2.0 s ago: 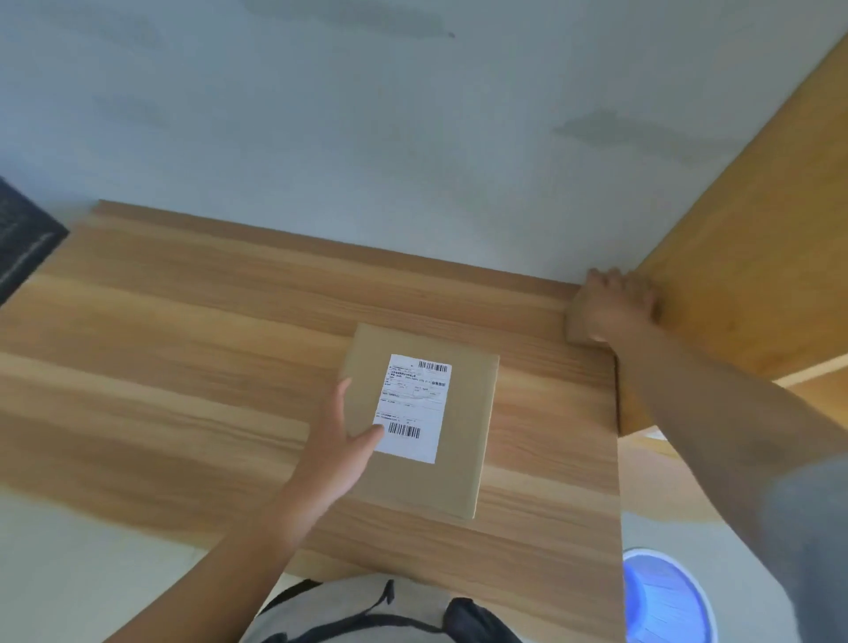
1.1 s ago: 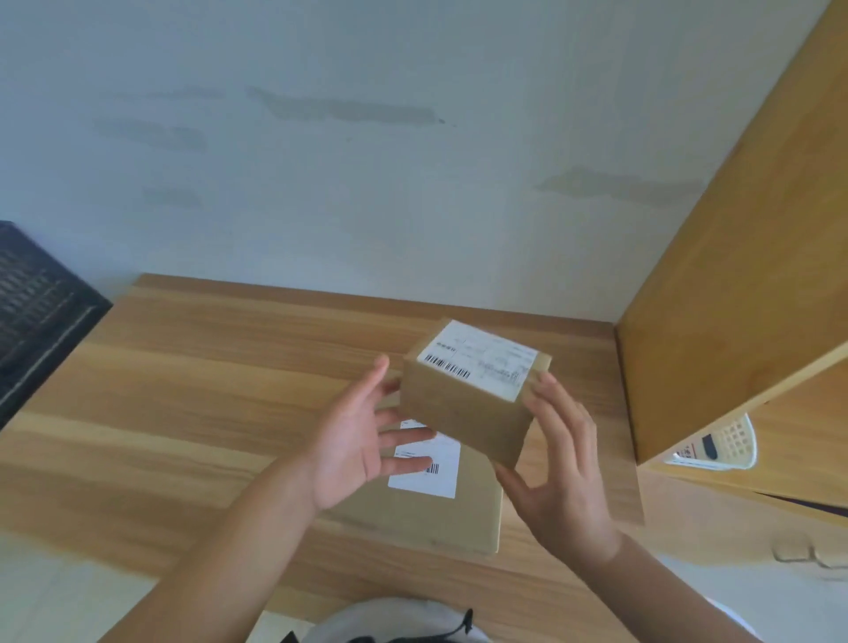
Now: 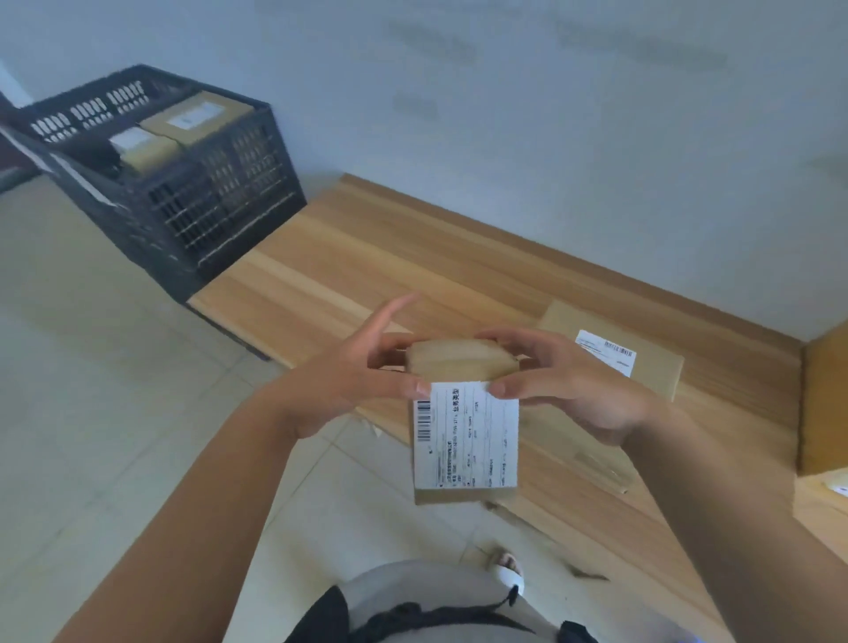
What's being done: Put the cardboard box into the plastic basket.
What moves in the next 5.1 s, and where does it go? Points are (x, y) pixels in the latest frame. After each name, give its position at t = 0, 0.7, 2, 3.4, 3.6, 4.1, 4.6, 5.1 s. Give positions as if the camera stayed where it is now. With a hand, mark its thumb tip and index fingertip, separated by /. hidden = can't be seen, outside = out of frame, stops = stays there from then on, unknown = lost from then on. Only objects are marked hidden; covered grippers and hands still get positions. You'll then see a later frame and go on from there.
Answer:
small cardboard box with white label: (464, 422) (36, 403) outside outside (42, 100) (94, 162) stops
left hand: (435, 402)/(424, 290) outside outside outside outside (12, 123)/(24, 120) (19, 118)/(30, 116) (19, 119)/(29, 117)
right hand: (496, 390)/(469, 337) (69, 416)/(122, 396) outside outside (24, 109)/(55, 86) (77, 169)/(108, 152) (101, 141)/(126, 126) (111, 149)/(140, 132)

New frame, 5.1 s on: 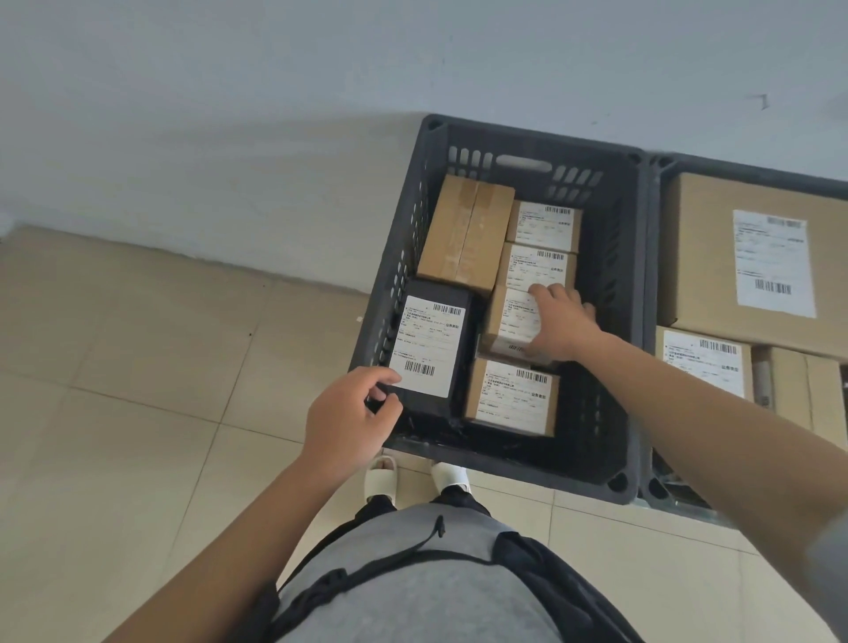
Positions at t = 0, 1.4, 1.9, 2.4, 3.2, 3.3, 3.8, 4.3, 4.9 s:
small cardboard box with white label: (513, 396) (519, 365) (519, 366) (515, 374) (531, 401) (531, 401) hidden hidden hidden
left hand: (392, 393)/(397, 375) (389, 389)/(396, 373) (390, 388)/(398, 373) (401, 377)/(418, 361) outside outside outside outside outside
right hand: (522, 352)/(532, 287) (514, 403)/(508, 318) (511, 395)/(506, 316) (518, 377)/(546, 325) outside outside outside outside outside

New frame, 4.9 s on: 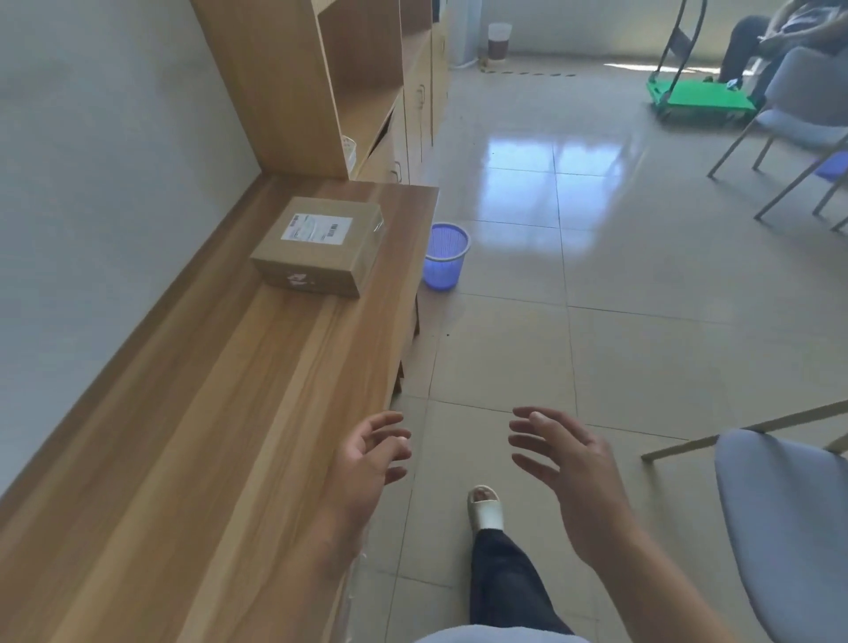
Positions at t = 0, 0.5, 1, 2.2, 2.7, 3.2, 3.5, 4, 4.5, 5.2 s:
large flat cardboard box with label: (319, 243) (319, 243) (319, 243) (309, 218) (320, 207) (340, 232) (325, 185) (340, 109) (354, 115) (509, 312)
left hand: (407, 443)/(404, 420) (359, 304)/(354, 293) (317, 266)/(304, 277) (328, 257)/(300, 263) (333, 248)/(314, 248) (365, 254)/(329, 272) (353, 201)/(317, 219) (375, 129)/(330, 144) (407, 136)/(351, 155) (647, 329)/(633, 426)
right hand: (532, 420)/(512, 416) (455, 247)/(443, 249) (388, 197)/(380, 198) (333, 181)/(327, 187) (345, 176)/(342, 174) (376, 211)/(352, 201) (364, 167)/(340, 155) (385, 82)/(351, 82) (395, 88)/(360, 87) (490, 226)/(440, 252)

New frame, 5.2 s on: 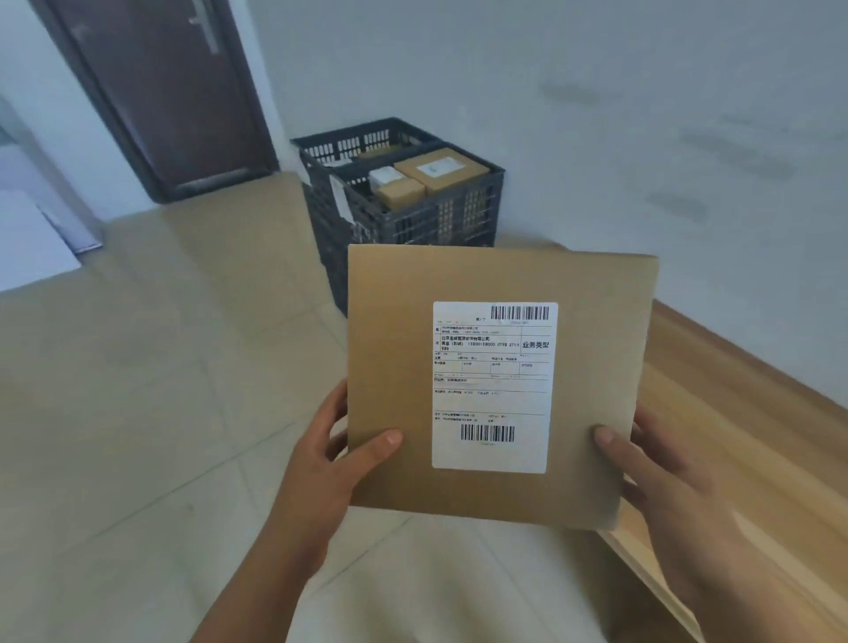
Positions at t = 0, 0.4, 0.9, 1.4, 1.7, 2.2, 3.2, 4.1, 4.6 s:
large flat cardboard box with label: (494, 384) (310, 337) (264, 218) (189, 166) (192, 133) (255, 111) (343, 140) (329, 141) (328, 141)
left hand: (394, 440)/(366, 370) (225, 392)/(208, 352) (198, 248)/(179, 232) (137, 190)/(129, 184) (146, 154)/(142, 147) (220, 116)/(212, 108) (327, 138)/(333, 141) (311, 155)/(328, 150) (310, 151)/(327, 147)
right hand: (604, 440)/(596, 387) (396, 351)/(397, 324) (329, 228)/(331, 222) (244, 172)/(250, 169) (234, 140)/(243, 138) (287, 129)/(296, 126) (346, 147)/(359, 157) (325, 159)/(342, 154) (318, 154)/(334, 151)

